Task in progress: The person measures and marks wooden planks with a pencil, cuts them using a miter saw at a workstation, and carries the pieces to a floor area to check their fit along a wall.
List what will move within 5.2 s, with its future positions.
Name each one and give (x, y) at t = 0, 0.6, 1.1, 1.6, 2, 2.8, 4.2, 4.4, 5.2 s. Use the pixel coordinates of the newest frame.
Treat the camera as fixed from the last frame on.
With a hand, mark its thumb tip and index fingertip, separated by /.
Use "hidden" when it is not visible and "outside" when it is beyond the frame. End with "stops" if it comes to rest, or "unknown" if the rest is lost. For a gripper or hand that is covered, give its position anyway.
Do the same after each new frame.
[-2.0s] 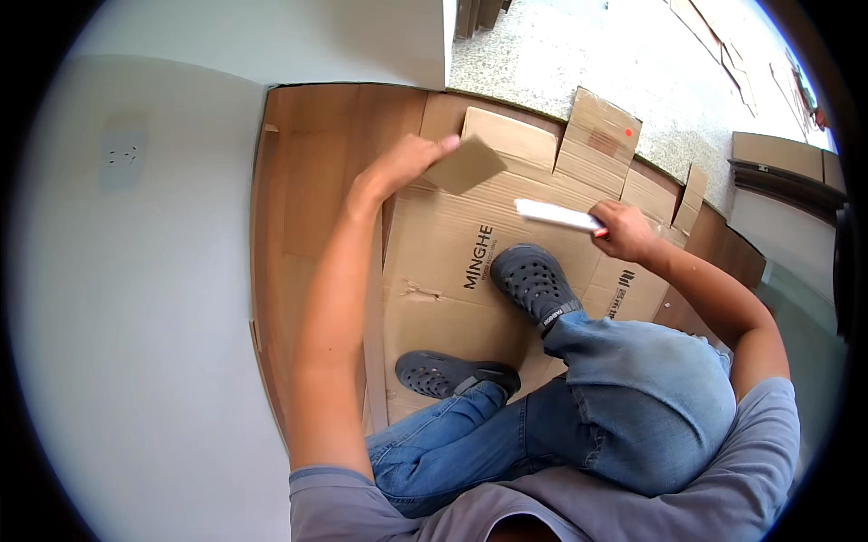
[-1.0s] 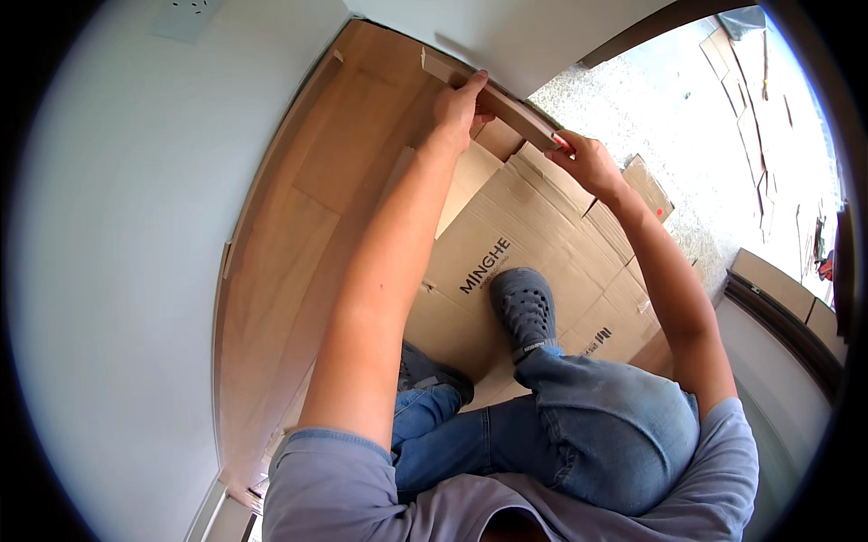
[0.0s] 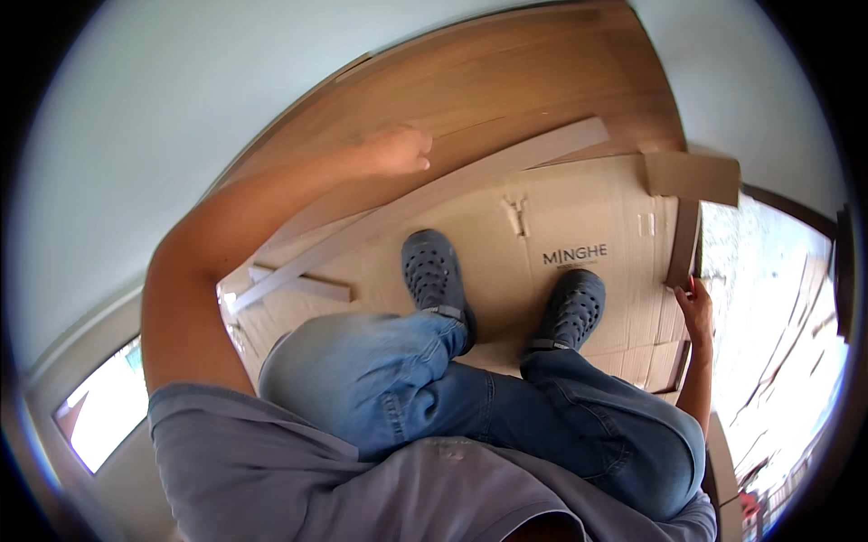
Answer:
short wooden plank: (684, 244) (677, 244) (655, 278) (635, 283) (640, 288) hidden (650, 273) stops
medium wooden plank: (304, 285) (304, 285) (304, 285) (304, 285) (265, 278) (388, 125) (688, 87) (692, 97) (701, 111)
long wooden plank: (393, 214) (349, 234) (336, 232) (587, 236) stops
red pencil: (692, 283) (685, 268) (676, 309) (663, 296) (650, 285) (588, 204) (687, 204) (689, 205) (703, 222)
plain cardboard flap: (692, 176) (692, 176) (692, 176) (692, 176) (692, 176) (617, 185) (611, 179) stops
left hand: (426, 168)/(425, 155) (400, 220)/(395, 201) (359, 248)/(356, 217) (326, 251)/(323, 249) (297, 270)/(294, 273) (338, 201)/(317, 164) (666, 98)/(655, 57) (673, 110)/(656, 58) (673, 121)/(650, 55)
right hand: (678, 288)/(686, 284) (669, 282)/(672, 273) (666, 322)/(676, 321) (653, 291)/(661, 304) (645, 284)/(653, 291) (601, 206)/(596, 176) (686, 199)/(695, 205) (686, 199)/(693, 205) (701, 197)/(696, 197)

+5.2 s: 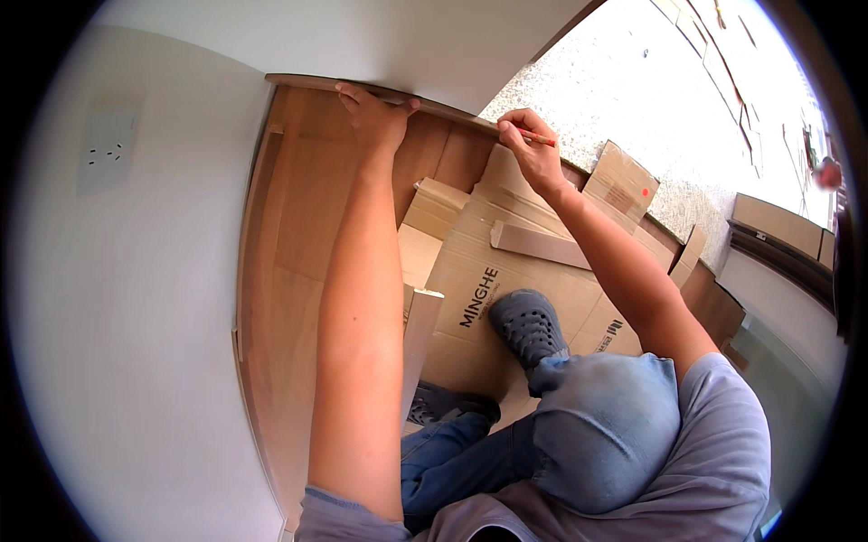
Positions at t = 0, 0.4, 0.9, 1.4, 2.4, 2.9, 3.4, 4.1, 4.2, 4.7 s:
medium wooden plank: (393, 95) (393, 95) (393, 94) (390, 96) (390, 97) (394, 98) (417, 98) (492, 120) (491, 120) (411, 96)
red pencil: (532, 135) (529, 132) (521, 130) (520, 129) (520, 127) (539, 132) (499, 149) (504, 155) (505, 154) (495, 145)
left hand: (415, 100)/(338, 86) (413, 100)/(337, 85) (408, 103)/(333, 87) (403, 105)/(332, 86) (405, 104)/(331, 88) (405, 102)/(332, 90) (400, 110)/(330, 93) (385, 101)/(354, 78) (386, 99)/(355, 78) (374, 120)/(347, 99)
right hand: (504, 123)/(502, 127) (497, 120)/(499, 123) (491, 118)/(492, 122) (491, 119)/(492, 123) (491, 119)/(490, 122) (512, 113)/(509, 114) (487, 142)/(492, 132) (501, 156)/(503, 131) (499, 155)/(503, 131) (486, 138)/(493, 125)

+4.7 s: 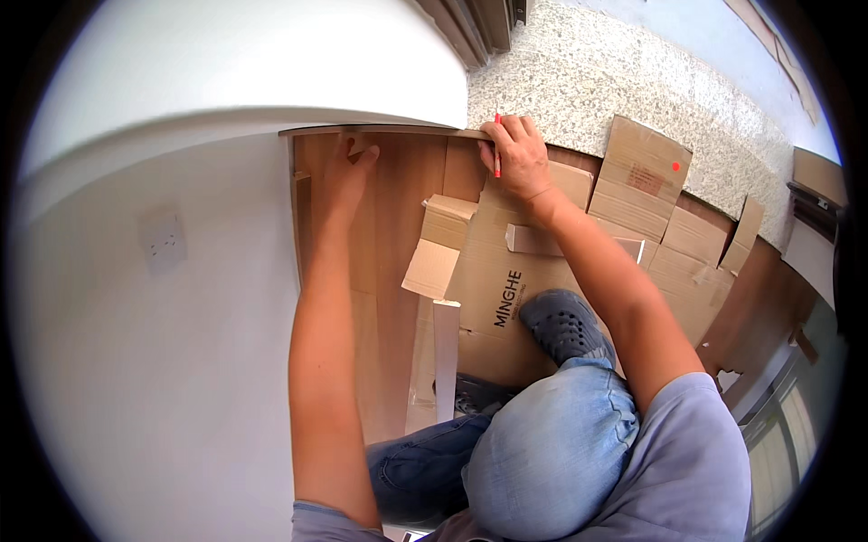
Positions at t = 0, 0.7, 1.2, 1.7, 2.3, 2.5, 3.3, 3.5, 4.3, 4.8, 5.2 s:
medium wooden plank: (393, 129) (411, 147) (615, 187) (613, 191) (605, 215) (601, 233) stops
long wooden plank: (445, 371) (452, 387) (441, 385) (433, 363) (445, 289) (459, 272) (462, 247) (458, 243) (458, 235) (459, 238) (458, 244)
red pencil: (498, 148) (562, 175) (728, 265) (706, 244) (549, 202) (553, 208) (491, 166) (488, 162) (489, 158) (489, 153) (525, 123)
left hand: (379, 151)/(355, 133) (458, 408)/(445, 395) (447, 411)/(442, 405) (438, 410)/(427, 392) (448, 317)/(431, 301) (462, 296)/(443, 282) (467, 282)/(453, 283) (464, 277)/(450, 286) (461, 274)/(443, 280) stops
right hand: (489, 142)/(489, 129) (533, 160)/(537, 146) (712, 252)/(709, 240) (701, 237)/(710, 225) (536, 207)/(536, 198) (536, 206)/(537, 197) (470, 161)/(477, 128) (467, 160)/(476, 124) (466, 156)/(476, 121) (466, 156)/(477, 117) (509, 118)/(494, 112)

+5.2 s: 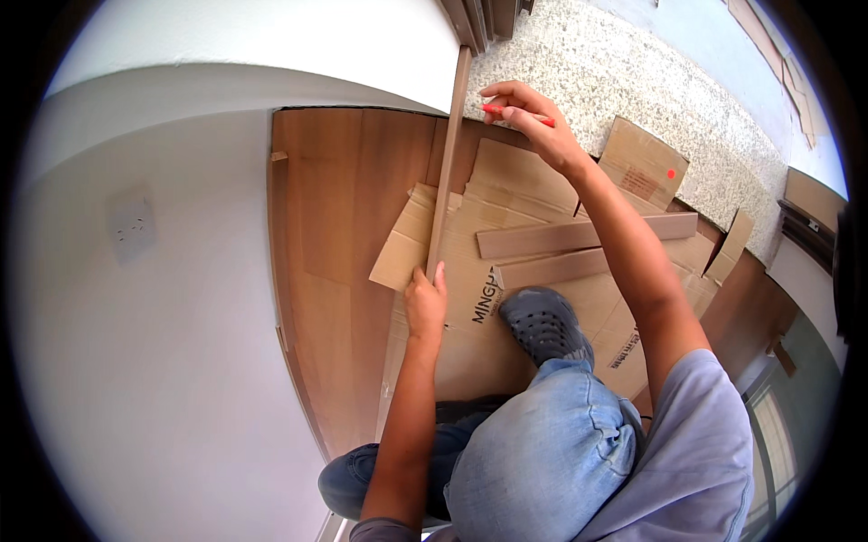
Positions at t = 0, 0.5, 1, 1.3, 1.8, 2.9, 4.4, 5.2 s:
long wooden plank: (437, 237) (438, 244) (437, 245) (436, 246) (434, 244) (425, 241) (460, 302) outside
red pencil: (518, 115) (495, 117) (496, 118) (497, 117) (516, 122) (489, 136) (606, 218) (613, 255)
cardboard flap with red dot: (644, 164) (644, 164) (644, 164) (644, 164) (644, 164) (644, 164) (620, 208) (670, 183)
left hand: (442, 264)/(422, 272) (443, 265)/(424, 273) (443, 266)/(424, 274) (442, 266)/(424, 274) (441, 265)/(421, 270) (434, 268)/(420, 271) (445, 379)/(437, 364) unknown
right hand: (502, 108)/(485, 100) (463, 119)/(471, 115) (463, 117)/(473, 114) (464, 118)/(473, 115) (482, 120)/(486, 118) (477, 130)/(484, 124) (597, 241)/(600, 229) (623, 283)/(610, 252)

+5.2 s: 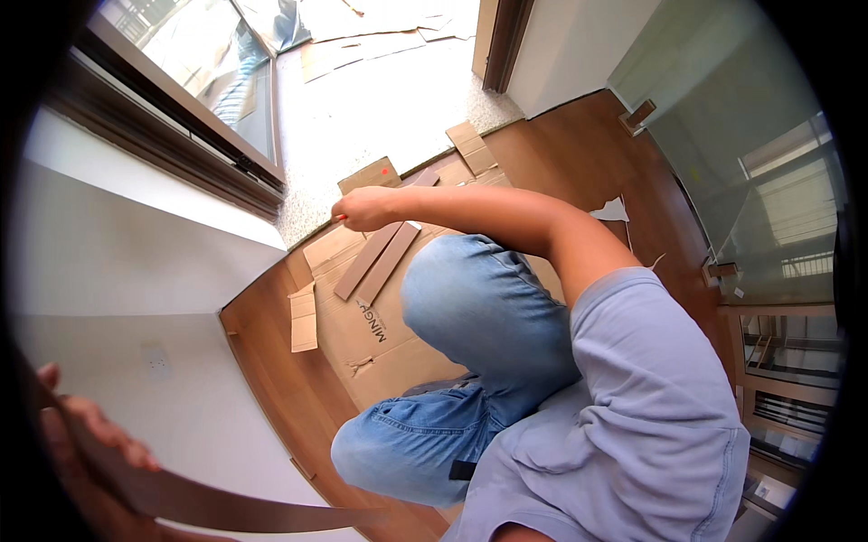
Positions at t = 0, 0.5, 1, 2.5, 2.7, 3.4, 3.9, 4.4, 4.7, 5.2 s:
long wooden plank: (170, 497) (258, 317) (369, 181) (425, 210) (432, 210) (406, 177) (388, 155) (401, 187) (400, 191) (362, 210)
red pencil: (338, 218) (337, 215) (469, 129) (477, 166) (484, 176) hidden hidden (465, 157) (462, 160) (454, 164)
cardboard flap with red dot: (370, 176) (370, 176) (370, 176) (370, 176) (370, 176) (370, 176) (381, 183) (382, 210) (374, 207) (350, 186)
right hand: (350, 220)/(345, 221) (342, 236)/(337, 242) (488, 161)/(464, 129) (473, 169)/(475, 176) (490, 179)/(492, 180) (479, 151)/(473, 145) (462, 133)/(462, 129) (464, 158)/(458, 155) (461, 159)/(458, 156) (453, 163)/(450, 159)

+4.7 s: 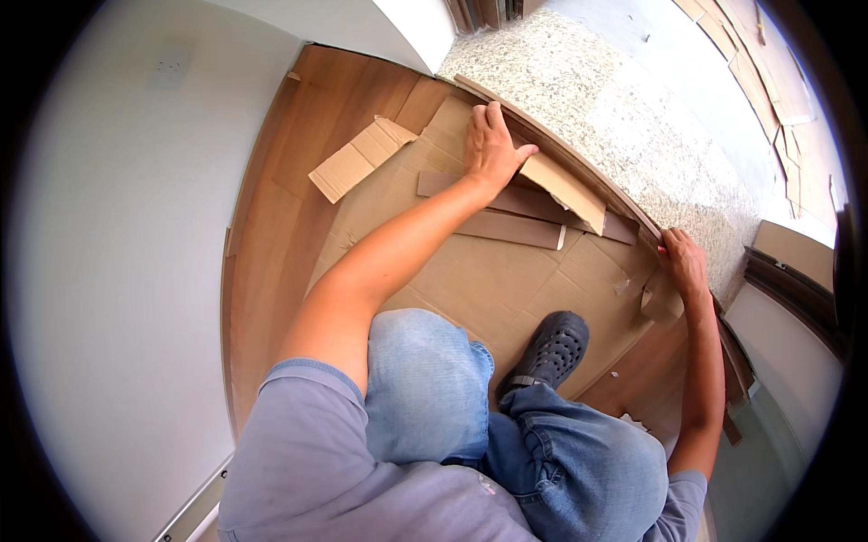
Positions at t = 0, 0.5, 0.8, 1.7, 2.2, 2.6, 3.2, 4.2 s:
long wooden plank: (594, 172) (547, 139) (545, 139) (553, 157) (536, 150) (533, 150) (541, 156) (572, 175)
red pencil: (662, 248) (654, 240) (655, 217) (652, 128) (455, 70) (451, 77) (490, 91) (612, 195)
cardboard flap with red dot: (564, 190) (582, 149) stops
left hand: (532, 147)/(499, 107) (494, 122)/(469, 91) (481, 116)/(460, 86) (465, 126)/(447, 93) (473, 128)/(445, 95) (467, 124)/(445, 96) (463, 123)/(445, 94) (447, 120)/(435, 99)
right hand: (663, 247)/(665, 242) (655, 238)/(659, 233) (651, 234)/(655, 227) (654, 108)/(637, 126) (467, 68)/(468, 71) (468, 76)/(470, 79) (507, 88)/(507, 91) (617, 226)/(610, 194)

